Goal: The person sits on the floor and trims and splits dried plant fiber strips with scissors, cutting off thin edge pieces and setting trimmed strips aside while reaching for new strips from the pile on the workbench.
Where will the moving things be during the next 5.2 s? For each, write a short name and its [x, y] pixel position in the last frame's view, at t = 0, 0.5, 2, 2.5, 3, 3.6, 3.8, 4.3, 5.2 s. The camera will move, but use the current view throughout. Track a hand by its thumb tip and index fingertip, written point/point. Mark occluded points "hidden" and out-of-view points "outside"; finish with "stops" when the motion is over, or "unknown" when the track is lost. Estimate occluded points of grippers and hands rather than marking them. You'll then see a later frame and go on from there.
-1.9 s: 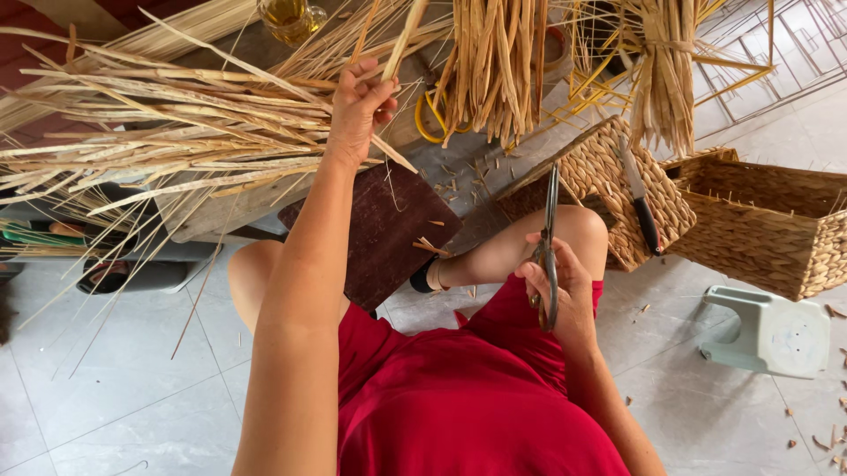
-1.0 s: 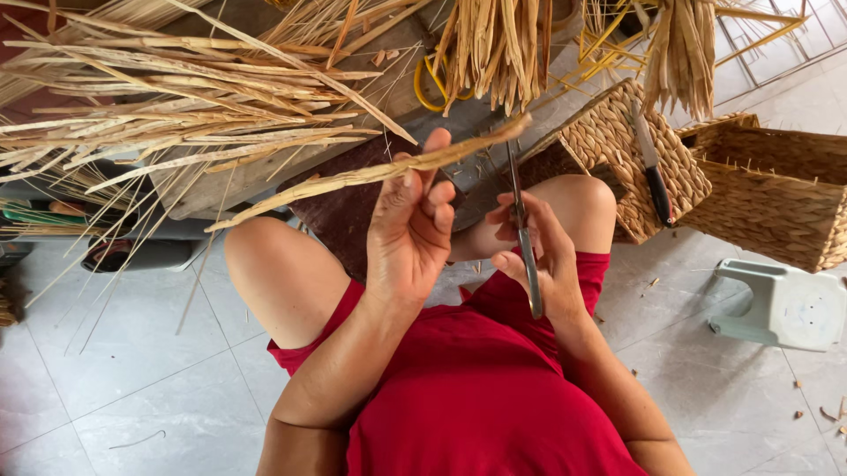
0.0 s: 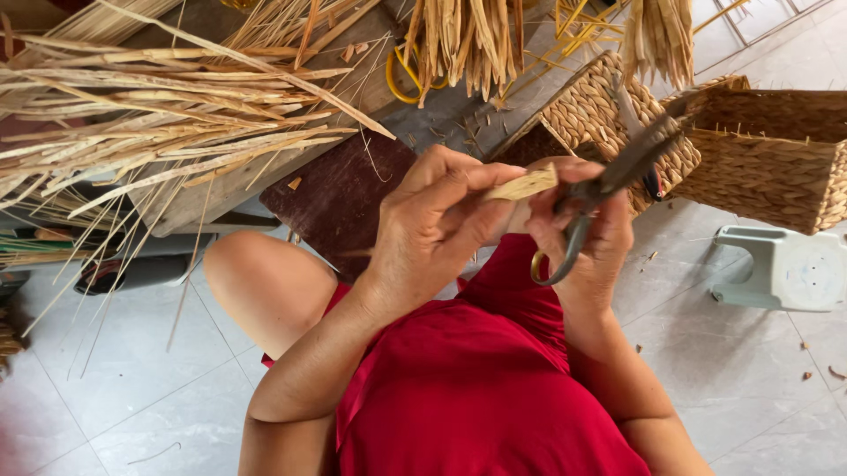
large metal scissors: [602, 188] [602, 165] [764, 178] hidden hidden [598, 71] [536, 115] [530, 120] [556, 93]
dried fiber strip: [519, 186] [513, 199] [442, 179] [440, 229] [543, 224] [482, 206] [451, 207] [456, 195] [462, 182]
left hand: [503, 198]/[508, 167] [509, 197]/[508, 183] outside/[20, 213] outside [105, 170]/[126, 152] [491, 180]/[485, 177] [469, 180]/[460, 183] [454, 204]/[446, 205] [459, 192]/[454, 183]
right hand: [527, 219]/[565, 176] [521, 198]/[568, 158] [802, 153]/[786, 147] unknown

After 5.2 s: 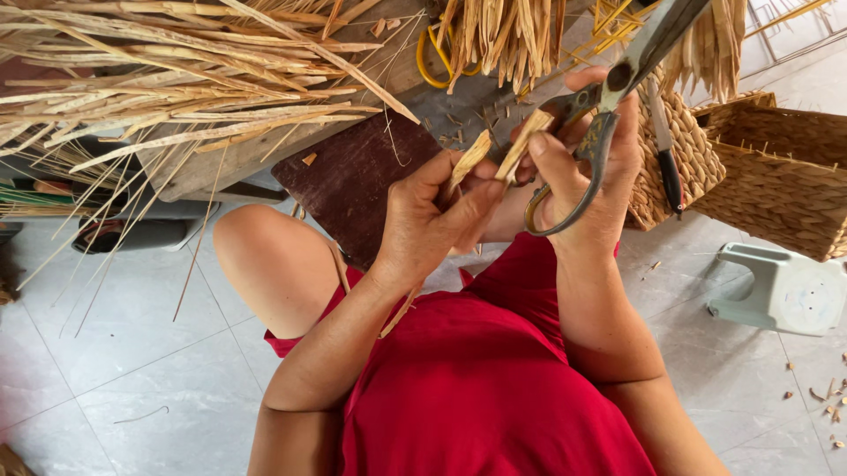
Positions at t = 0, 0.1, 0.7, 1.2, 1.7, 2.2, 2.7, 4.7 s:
large metal scissors: [611, 95] [601, 97] [601, 96] [535, 179] [491, 187] [511, 188] [509, 185] [571, 166]
dried fiber strip: [496, 178] [494, 169] [482, 184] [461, 186] [462, 184] [468, 185] [484, 198] [96, 125]
left hand: [491, 188]/[487, 178] [488, 175]/[486, 172] [488, 191]/[485, 200] [468, 157]/[466, 152] [463, 161]/[460, 159] [469, 166]/[466, 165] [470, 177]/[480, 162] outside
right hand: [532, 141]/[577, 86] [514, 165]/[564, 98] [523, 132]/[568, 95] [493, 210]/[527, 131] [454, 239]/[495, 167] [475, 227]/[496, 181] [499, 239]/[483, 196] [556, 195]/[547, 167]

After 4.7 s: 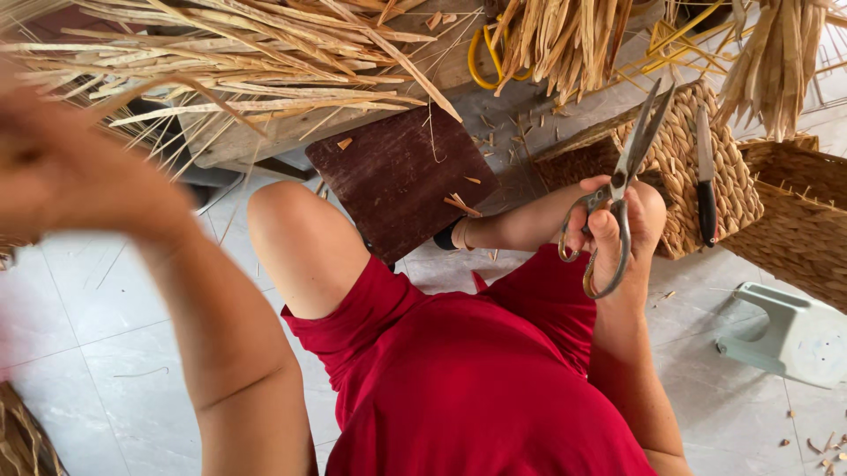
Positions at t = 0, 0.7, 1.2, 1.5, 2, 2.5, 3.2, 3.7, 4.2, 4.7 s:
large metal scissors: [618, 185] [664, 178] [754, 162] [667, 176] [702, 158] [705, 149] [560, 202] [552, 207] [575, 205] [579, 194]
dried fiber strip: [165, 85] [571, 162] [603, 201] [585, 193] [575, 205] [565, 218] [539, 194] [534, 200] [538, 202] [542, 242]
left hand: [37, 78]/[17, 86] [555, 173]/[567, 158] [574, 228]/[573, 204] [554, 212]/[552, 207] [547, 227]/[542, 229] [545, 232]/[536, 221] [535, 173]/[532, 172] [531, 170]/[528, 170] [536, 174]/[537, 177] [542, 188]/[555, 183]
right hand: [600, 212]/[591, 183] [581, 217]/[622, 168] [626, 200]/[691, 148] [565, 206]/[622, 165] [592, 194]/[656, 146] [604, 173]/[647, 149] [508, 254]/[563, 185] [505, 259]/[557, 192] [530, 235]/[554, 195] [554, 245]/[544, 197]

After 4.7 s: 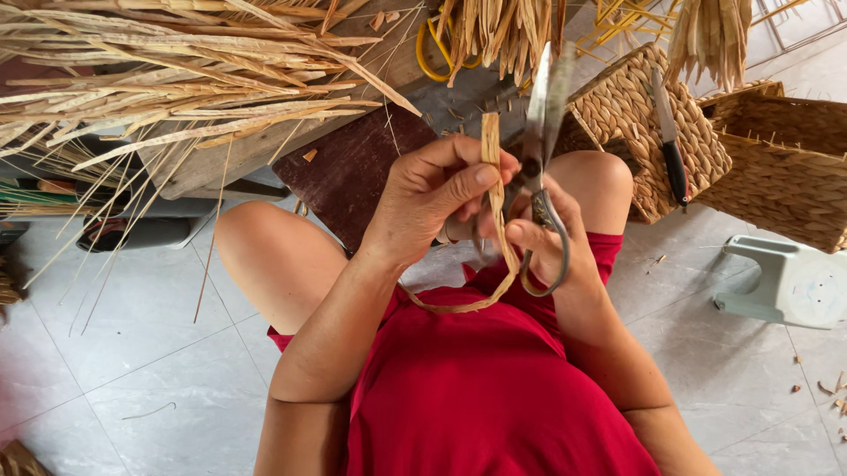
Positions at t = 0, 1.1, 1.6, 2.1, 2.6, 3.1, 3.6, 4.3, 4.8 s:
large metal scissors: [533, 172] [517, 201] [578, 158] [641, 161] [651, 167] [645, 162] [645, 163] [632, 166] [619, 159]
dried fiber strip: [500, 225] [508, 218] [462, 180] hidden hidden hidden hidden hidden hidden
left hand: [491, 171]/[504, 164] [494, 171]/[481, 160] [404, 132]/[402, 137] [15, 124]/outside [340, 71]/[340, 69] outside/[255, 25] outside outside outside
right hand: [514, 225]/[502, 180] [501, 249]/[500, 191] [555, 209]/[548, 167] [627, 176]/[616, 159] [636, 178]/[623, 164] [625, 177]/[619, 162] [622, 176]/[618, 164] [608, 183]/[605, 171] [596, 177]/[596, 162]

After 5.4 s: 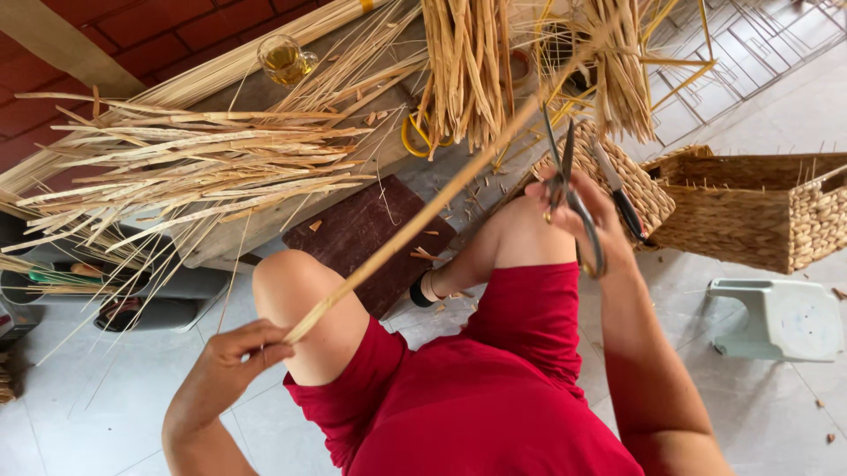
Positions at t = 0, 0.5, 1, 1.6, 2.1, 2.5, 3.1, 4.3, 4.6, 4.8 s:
large metal scissors: [565, 182] [605, 196] [541, 268] [481, 303] [520, 331] [523, 332] [547, 294] [555, 251] [540, 268] [525, 290]
dried fiber strip: [443, 196] [436, 253] [351, 372] [429, 312] [460, 316] [476, 322] [493, 315] [476, 308] [471, 295] [464, 301]
left hand: [291, 351]/[297, 339] [255, 407]/[262, 386] [331, 412]/[313, 398] [430, 344]/[429, 324] [448, 351]/[447, 335] [460, 354]/[459, 337] [474, 343]/[464, 332] [409, 320]/[400, 327] [467, 318]/[455, 313] [459, 322]/[450, 315]
right hand: [554, 216]/[548, 174] [599, 230]/[586, 194] [492, 302]/[517, 263] [446, 347]/[458, 296] [514, 393]/[514, 314] [520, 396]/[522, 316] [503, 323]/[530, 287] [497, 295]/[531, 246] [482, 308]/[513, 267] [474, 312]/[502, 282]

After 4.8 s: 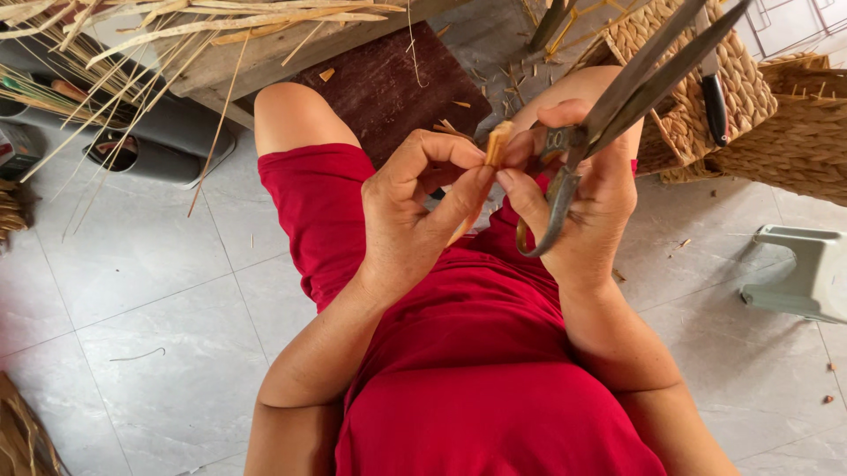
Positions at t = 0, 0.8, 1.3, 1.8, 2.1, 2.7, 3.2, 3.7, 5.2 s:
large metal scissors: [580, 141] [550, 162] [590, 141] [553, 151] [560, 121] [678, 130] [775, 138] [631, 117] [525, 160]
dried fiber strip: [494, 156] [494, 166] [502, 168] [495, 175] [505, 162] [466, 171] [564, 193] [520, 167] [498, 145]
left hand: [484, 174]/[473, 162] [486, 178]/[480, 174] [496, 179]/[478, 168] [484, 171]/[478, 171] [470, 171]/[460, 168] outside [308, 167]/[333, 144] [509, 203]/[500, 194] [490, 144]/[479, 137]
right hand: [503, 168]/[552, 125] [505, 172]/[548, 134] [515, 167]/[558, 134] [502, 168]/[545, 131] [516, 132]/[568, 104] unknown

